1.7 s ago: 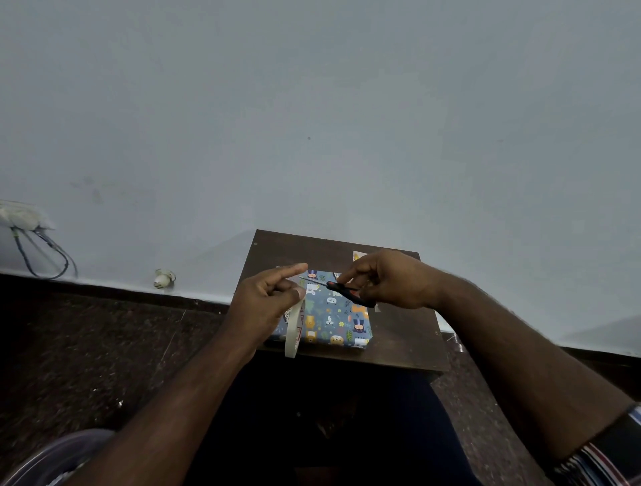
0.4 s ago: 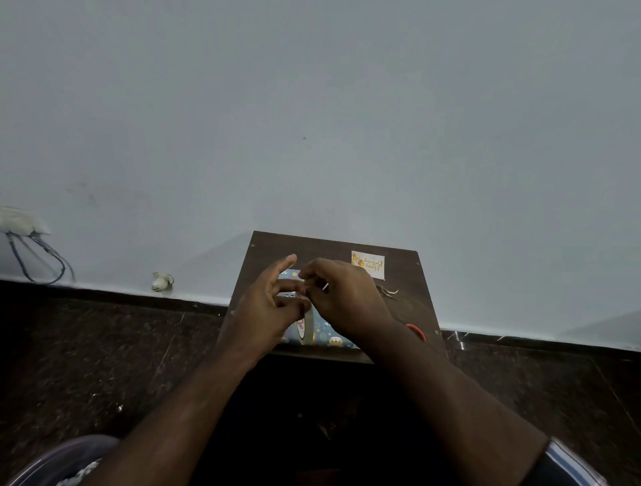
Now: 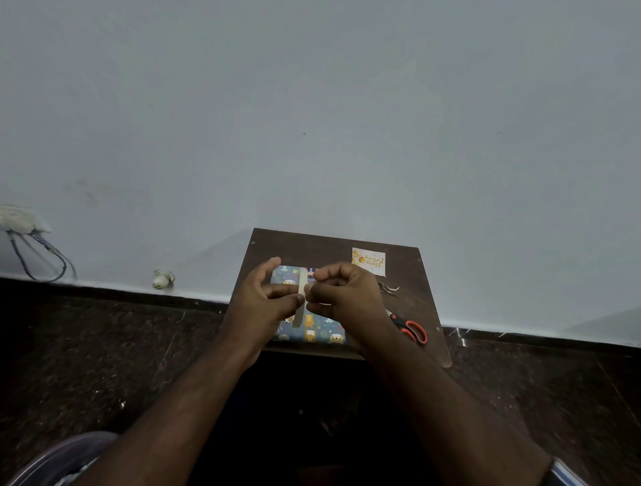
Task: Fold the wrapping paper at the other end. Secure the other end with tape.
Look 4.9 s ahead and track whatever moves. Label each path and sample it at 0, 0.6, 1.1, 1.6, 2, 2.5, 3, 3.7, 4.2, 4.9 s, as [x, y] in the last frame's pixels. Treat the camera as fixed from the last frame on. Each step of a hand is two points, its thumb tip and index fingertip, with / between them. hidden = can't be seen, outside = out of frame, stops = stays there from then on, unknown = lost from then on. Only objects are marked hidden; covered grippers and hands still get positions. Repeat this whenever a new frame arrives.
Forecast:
roll of clear tape: [301, 298] [304, 292] [306, 256] [298, 256] [284, 254] [269, 265] [298, 276] [301, 282] [305, 288] [297, 270]
Happy Birthday card: [369, 262] [369, 262] [369, 257] [373, 249] [399, 232] [317, 297] stops
left hand: [301, 296]/[278, 258] [296, 291]/[279, 258] [296, 262]/[281, 237] [291, 262]/[277, 239] [274, 262]/[258, 237] [257, 273]/[240, 247] [280, 284]/[265, 260] [300, 288]/[293, 242] [302, 290]/[299, 239] [289, 281]/[302, 240]
right hand: [310, 288]/[315, 280] [317, 303]/[313, 295] [375, 262]/[378, 250] [370, 240]/[376, 243] [411, 237]/[406, 216] [326, 308]/[340, 298] [327, 287]/[321, 288] [312, 248]/[312, 235] [309, 252]/[312, 239] [315, 254]/[318, 244]

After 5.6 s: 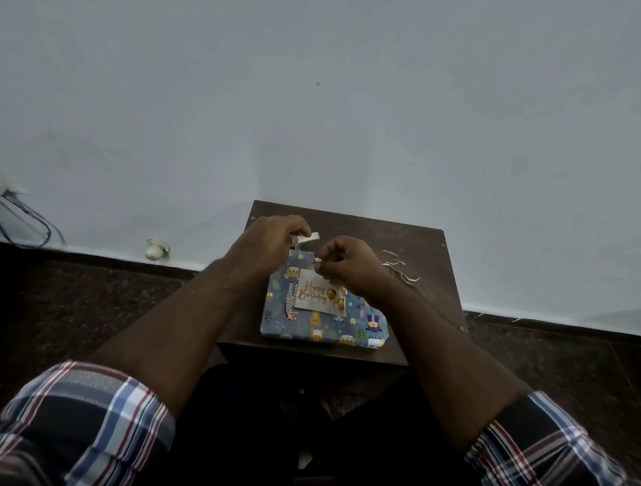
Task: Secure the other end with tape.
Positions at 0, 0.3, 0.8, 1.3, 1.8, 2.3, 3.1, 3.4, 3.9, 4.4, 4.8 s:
roll of clear tape: [304, 238] [301, 232] [299, 233] [297, 226] [292, 229] stops
left hand: [292, 236]/[308, 236] [286, 229]/[302, 226] [286, 227]/[298, 224] [278, 233]/[272, 219] [297, 290]/[303, 283] [297, 298]/[302, 290] [303, 300]/[303, 276] [302, 303]/[302, 279] [296, 308]/[303, 278] [296, 297]/[298, 279] [290, 289]/[293, 283]
right hand: [319, 268]/[322, 260] [308, 266]/[308, 253] [316, 258]/[317, 246] [320, 257]/[324, 246] [316, 264]/[311, 251] [306, 265]/[300, 250] [302, 266]/[302, 251] [306, 268]/[310, 252] [307, 267]/[310, 257] [316, 264]/[315, 261] [311, 244]/[300, 235]

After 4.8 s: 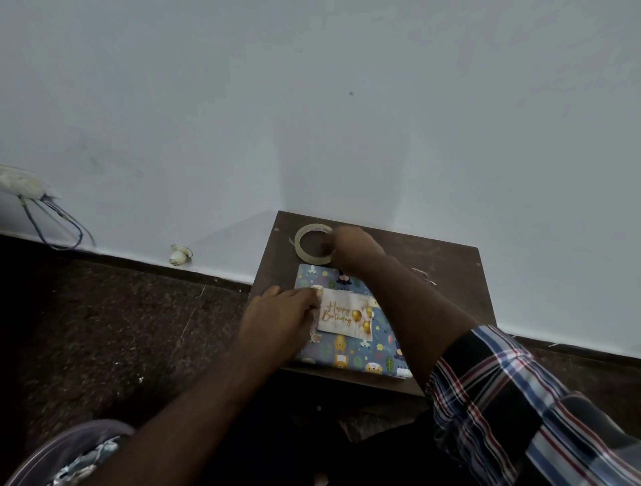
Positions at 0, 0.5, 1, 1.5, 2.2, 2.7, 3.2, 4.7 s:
roll of clear tape: [314, 243] [310, 251] [333, 287] [340, 299] [321, 320] [334, 339] [357, 340] [367, 310]
left hand: [313, 309]/[316, 303] [312, 244]/[311, 227] [343, 309]/[330, 259] [349, 316]/[338, 267] [346, 306]/[348, 277] [355, 280]/[366, 266] [351, 282]/[366, 281] [360, 287]/[367, 260]
right hand: [336, 259]/[324, 248] [315, 285]/[311, 273] [364, 275]/[368, 272] [378, 273]/[374, 260] [347, 273]/[341, 256] [352, 268]/[348, 251] [353, 273]/[340, 260] [457, 351]/[473, 351]

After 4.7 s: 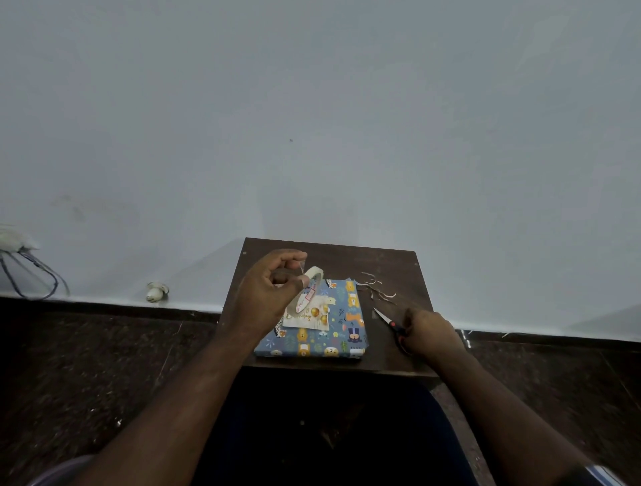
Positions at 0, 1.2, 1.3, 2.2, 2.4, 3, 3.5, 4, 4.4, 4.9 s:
red and black scissors: [395, 330] [333, 281] [343, 286] [337, 277] [339, 278] [385, 329] stops
roll of clear tape: [309, 290] [300, 313] [300, 315] [303, 317] [300, 317] [303, 329] [305, 332] [280, 315] stops
left hand: [306, 277]/[305, 254] [301, 273]/[299, 250] [303, 276]/[300, 252] [308, 281]/[309, 254] [304, 281]/[304, 250] [306, 294]/[307, 255] [310, 298]/[310, 253] [284, 277]/[273, 230] [279, 277]/[269, 233] [279, 276]/[268, 232]
right hand: [399, 331]/[411, 329] [336, 301]/[334, 281] [352, 305]/[342, 285] [360, 284]/[339, 276] [361, 289]/[346, 279] [369, 300]/[370, 300] [313, 272]/[322, 263] [343, 305]/[341, 294] [327, 325]/[322, 305] [325, 331]/[321, 310]

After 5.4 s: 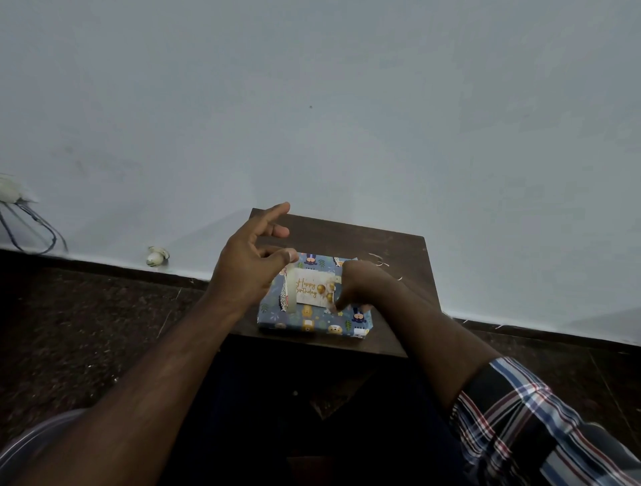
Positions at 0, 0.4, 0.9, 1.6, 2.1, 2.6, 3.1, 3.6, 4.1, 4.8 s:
red and black scissors: [423, 308] [423, 308] [423, 308] [423, 308] [423, 308] [423, 308] [423, 308] [409, 296] [358, 279] [341, 271]
roll of clear tape: [290, 289] [291, 293] [296, 295] [298, 298] [299, 296] [300, 298] [291, 294] [287, 289] [289, 297] [290, 294]
left hand: [293, 249]/[285, 202] [294, 255]/[287, 207] [293, 259]/[293, 217] [295, 253]/[298, 221] [297, 253]/[300, 220] [288, 245]/[297, 219] [291, 252]/[293, 216] [292, 263]/[302, 223] [292, 265]/[307, 224] [293, 266]/[309, 225]
right hand: [335, 311]/[345, 288] [347, 302]/[352, 294] [293, 297]/[292, 253] [293, 288]/[288, 267] [294, 282]/[287, 270] [297, 273]/[288, 263] [408, 298]/[414, 301] [400, 307]/[411, 308] [358, 290]/[347, 277] [352, 278]/[339, 269]

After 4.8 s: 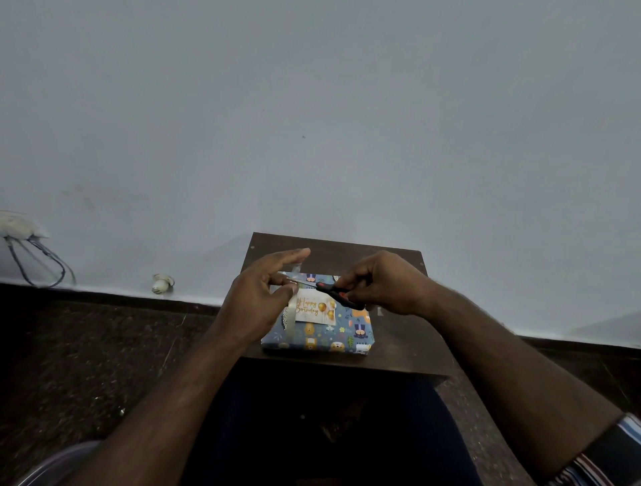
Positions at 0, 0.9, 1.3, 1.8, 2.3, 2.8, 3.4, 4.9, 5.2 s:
red and black scissors: [329, 290] [398, 321] [408, 329] [408, 329] [408, 329] [408, 329] hidden hidden hidden
roll of clear tape: [290, 314] [294, 321] [297, 320] [301, 293] [301, 293] [297, 284] [323, 249] stops
left hand: [292, 287]/[305, 248] [300, 291]/[307, 244] [304, 295]/[310, 241] [308, 291]/[292, 235] [296, 284]/[273, 239] [295, 275]/[258, 234] [295, 279]/[282, 253] [327, 309]/[329, 304] [326, 310]/[329, 300]
right hand: [349, 295]/[336, 288] [401, 323]/[403, 331] [305, 283]/[306, 272] [315, 287]/[314, 275] [312, 288]/[317, 276] [299, 311]/[302, 295] [338, 263]/[328, 262] [345, 294]/[348, 286] [341, 294]/[341, 284]

